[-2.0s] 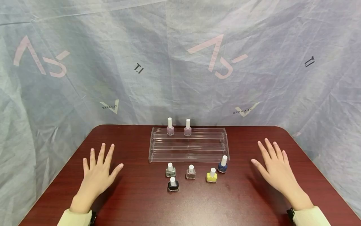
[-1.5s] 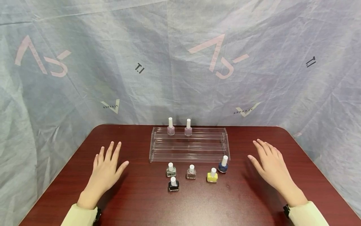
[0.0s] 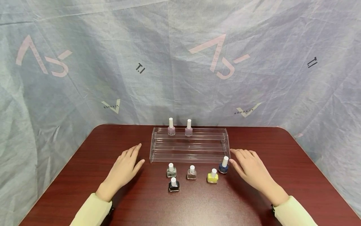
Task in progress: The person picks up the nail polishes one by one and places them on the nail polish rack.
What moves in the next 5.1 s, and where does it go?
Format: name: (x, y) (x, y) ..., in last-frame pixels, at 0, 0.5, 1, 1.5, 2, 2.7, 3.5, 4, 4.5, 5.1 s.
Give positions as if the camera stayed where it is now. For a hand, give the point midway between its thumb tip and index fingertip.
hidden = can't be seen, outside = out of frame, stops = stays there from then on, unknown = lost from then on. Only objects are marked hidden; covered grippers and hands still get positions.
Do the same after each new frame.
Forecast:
dark blue nail polish bottle: (225, 166) (225, 166) (225, 166) (225, 166) (225, 166) (223, 166) (223, 165) (222, 158) (219, 149) (215, 141)
left hand: (142, 153) (148, 151) (150, 149) (153, 148) stops
right hand: (232, 156) (228, 157) (224, 157) (224, 160) (224, 160) (223, 160) (224, 158) (223, 151) (221, 143) (216, 135)

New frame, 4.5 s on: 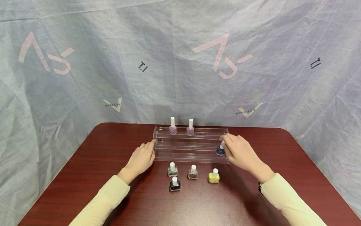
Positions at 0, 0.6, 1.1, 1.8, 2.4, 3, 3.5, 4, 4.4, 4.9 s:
dark blue nail polish bottle: (221, 149) (217, 141) (214, 135) (211, 128) stops
right hand: (222, 142) (217, 135) (215, 128) (212, 121) (210, 122) (209, 125) (209, 124) stops

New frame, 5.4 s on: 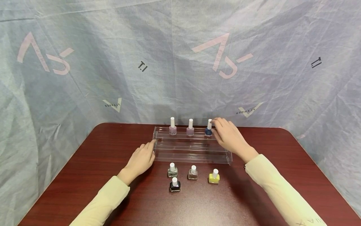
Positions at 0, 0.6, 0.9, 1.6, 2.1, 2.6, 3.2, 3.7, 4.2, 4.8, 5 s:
right hand: (212, 127) (209, 138) (210, 146) (211, 158) (211, 166) (211, 172) (212, 173) (213, 174) (214, 176) (214, 173) (214, 170)

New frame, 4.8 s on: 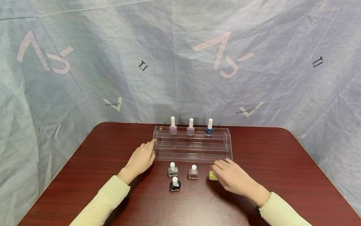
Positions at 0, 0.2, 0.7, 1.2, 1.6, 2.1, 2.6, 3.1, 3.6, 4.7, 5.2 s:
yellow nail polish bottle: (213, 175) (213, 173) (212, 164) (208, 156) (201, 152) (195, 148) (189, 143) (184, 140) (182, 138) (180, 141) (180, 141)
right hand: (214, 172) (214, 170) (213, 161) (209, 153) (202, 150) (196, 145) (189, 141) (183, 138) (181, 136) (180, 140) (180, 139)

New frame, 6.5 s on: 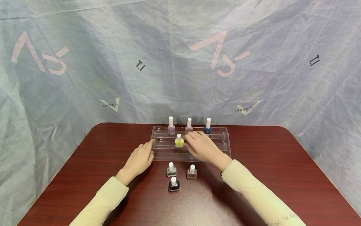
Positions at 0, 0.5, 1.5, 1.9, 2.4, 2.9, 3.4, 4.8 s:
brownish glitter nail polish bottle: (192, 173) (192, 173) (192, 173) (191, 173) (191, 173) (191, 173) (192, 172) (198, 155)
right hand: (185, 142) (189, 153) (192, 170) (191, 170) (191, 170) (191, 171) (192, 171) (200, 155)

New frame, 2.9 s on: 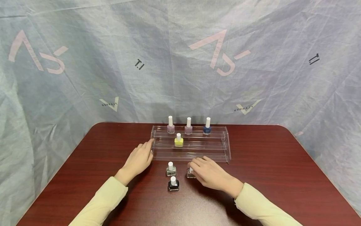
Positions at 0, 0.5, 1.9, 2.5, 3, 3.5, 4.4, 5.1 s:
brownish glitter nail polish bottle: (191, 173) (191, 172) (198, 155) (199, 147) (200, 142) stops
right hand: (191, 171) (192, 170) (200, 154) (201, 146) (202, 140) (203, 136) (202, 138) (200, 139)

